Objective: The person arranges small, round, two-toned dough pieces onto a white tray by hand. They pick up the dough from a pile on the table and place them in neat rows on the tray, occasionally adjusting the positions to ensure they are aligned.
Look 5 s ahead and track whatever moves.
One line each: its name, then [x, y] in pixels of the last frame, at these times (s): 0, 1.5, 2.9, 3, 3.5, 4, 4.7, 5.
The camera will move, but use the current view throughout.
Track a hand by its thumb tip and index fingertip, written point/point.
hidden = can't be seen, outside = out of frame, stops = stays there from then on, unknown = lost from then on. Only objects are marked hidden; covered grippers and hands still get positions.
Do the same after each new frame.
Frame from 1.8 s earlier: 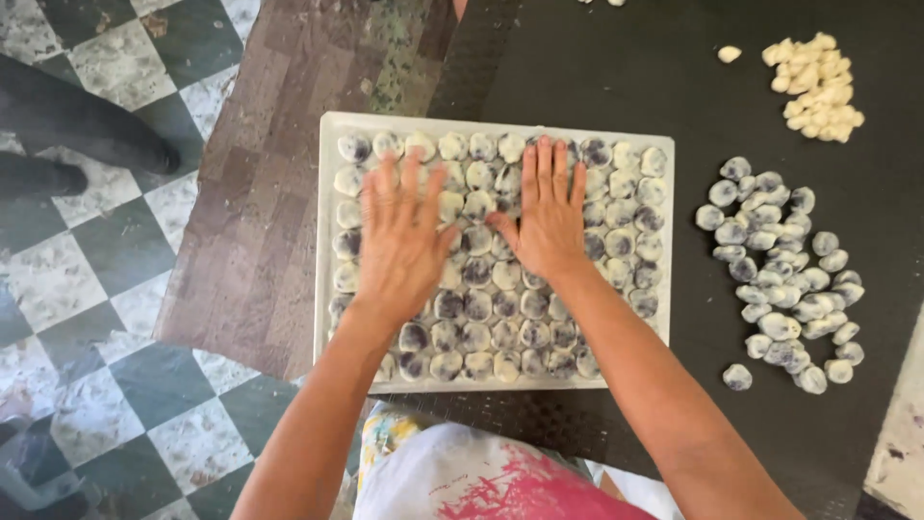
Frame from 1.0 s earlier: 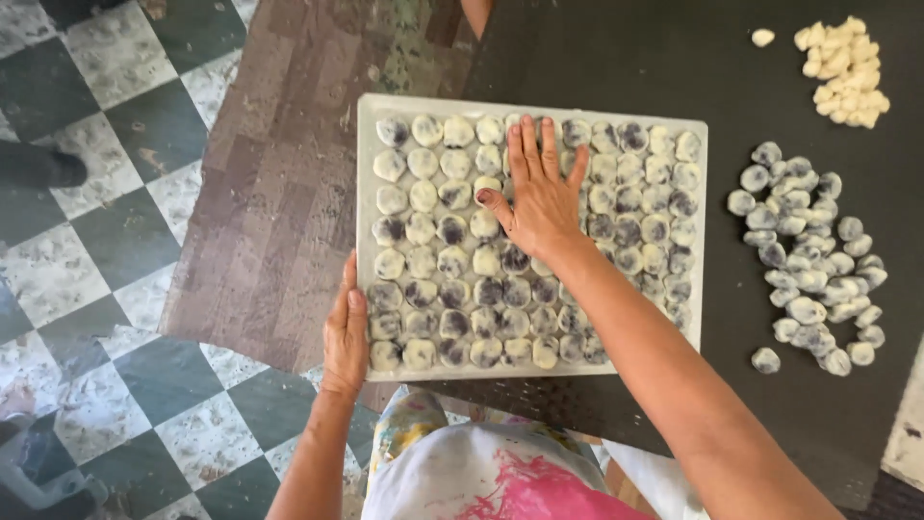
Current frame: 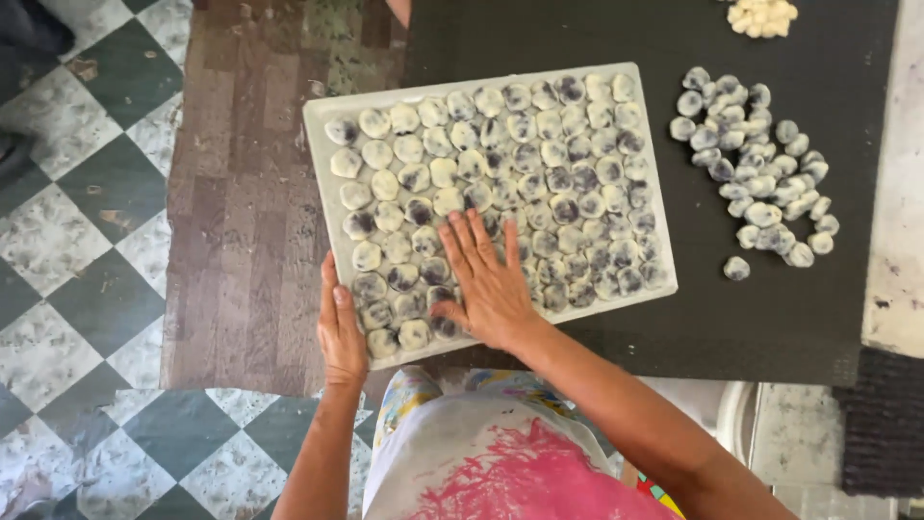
left hand: [338, 288]/[331, 255] [331, 289]/[321, 262] [447, 377]/[434, 336] [443, 377]/[424, 334] [433, 357]/[411, 304] [422, 307]/[401, 247] [411, 239]/[389, 183] [403, 208]/[379, 147]
right hand: [424, 314]/[442, 230] [546, 258]/[572, 193] [442, 410]/[439, 337] [429, 418]/[429, 333] [409, 384]/[420, 302] [395, 317]/[410, 242] [372, 246]/[394, 169] [365, 214]/[388, 141]

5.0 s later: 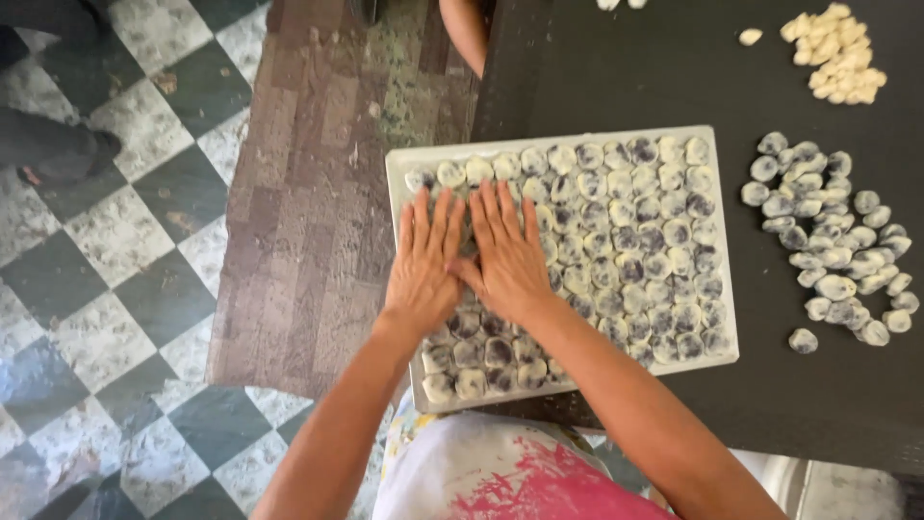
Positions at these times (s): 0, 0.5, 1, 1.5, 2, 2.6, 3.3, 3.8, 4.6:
left hand: [478, 267]/[462, 210] [459, 237]/[449, 181] [415, 313]/[399, 282] [409, 307]/[397, 272] [413, 271]/[402, 231] [421, 371]/[410, 341] [410, 348]/[416, 335] [419, 335]/[419, 323] [418, 334]/[420, 323]
right hand: [444, 273]/[471, 205] [444, 239]/[468, 173] [410, 247]/[436, 177] [383, 256]/[403, 186] [410, 284]/[427, 220] [383, 343]/[404, 263] [413, 410]/[439, 319] [423, 323]/[459, 246] [433, 249]/[465, 180]

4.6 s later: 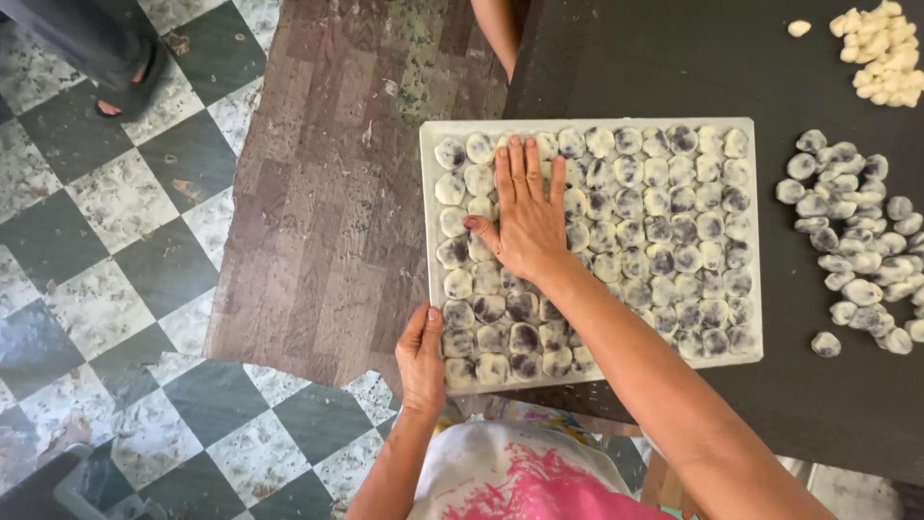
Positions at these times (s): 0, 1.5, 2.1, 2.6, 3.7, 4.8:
white tray of dough pieces: [592, 251] [591, 249] [591, 251] [588, 246] [581, 247] [556, 239]
left hand: [438, 308]/[438, 297] [438, 362]/[438, 338] [449, 341]/[447, 322] [422, 325]/[440, 313] [430, 303]/[431, 294] [416, 300]/[408, 292]
right hand: [461, 220]/[500, 149] [495, 318]/[518, 246] [483, 335]/[499, 274] [417, 382]/[438, 298] [562, 321]/[610, 253] [675, 315]/[717, 255]

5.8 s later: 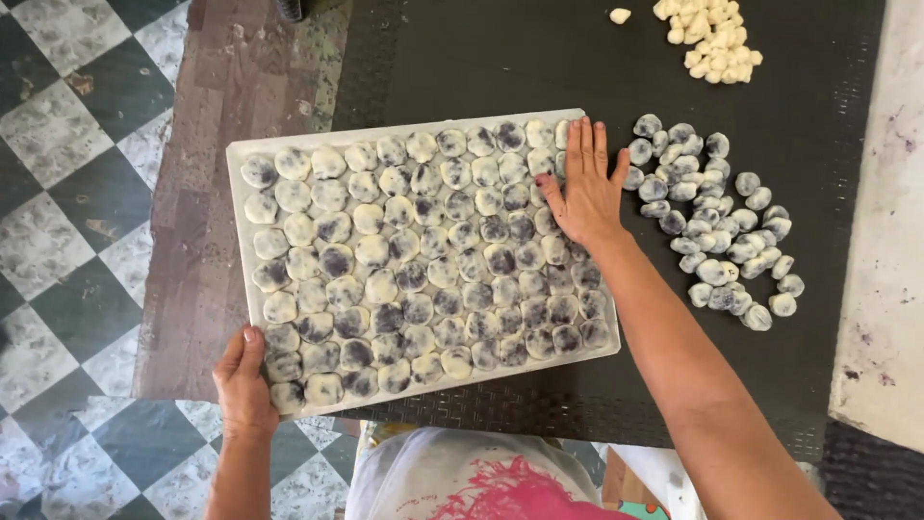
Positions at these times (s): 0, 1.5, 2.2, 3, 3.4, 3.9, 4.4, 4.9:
white tray of dough pieces: [424, 261] [422, 253] [423, 253] [420, 246] [411, 252] [403, 254] [396, 251] [390, 256]
left hand: [255, 328]/[268, 344] [257, 328]/[271, 345] [260, 322]/[271, 312] [263, 326]/[274, 315] [255, 326]/[265, 316] stops
right hand: [544, 172]/[576, 122] [503, 139]/[493, 117] [424, 199]/[441, 135] [323, 258]/[336, 178] [291, 304]/[293, 224] [324, 233]/[310, 220] [319, 223]/[315, 223] [274, 263]/[262, 214]

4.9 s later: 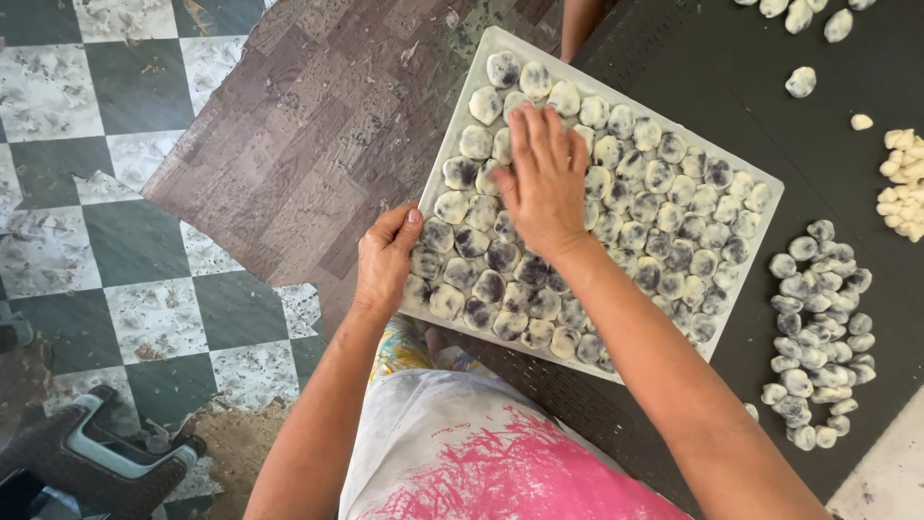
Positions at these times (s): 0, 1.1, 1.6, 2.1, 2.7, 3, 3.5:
white tray of dough pieces: [585, 220] [591, 226] [571, 232] [551, 223] [563, 220] [560, 221] [548, 219]
left hand: [416, 212]/[423, 206] [411, 212]/[416, 230] [411, 211]/[421, 221] [399, 207]/[403, 214] [399, 200]/[400, 205] [404, 199]/[397, 188] [386, 209]/[380, 192]
right hand: [493, 168]/[510, 115] [481, 125]/[523, 58] [594, 171]/[655, 118] [665, 224]/[736, 190] [704, 264]/[765, 231] [689, 305]/[740, 269] [568, 325]/[622, 267]

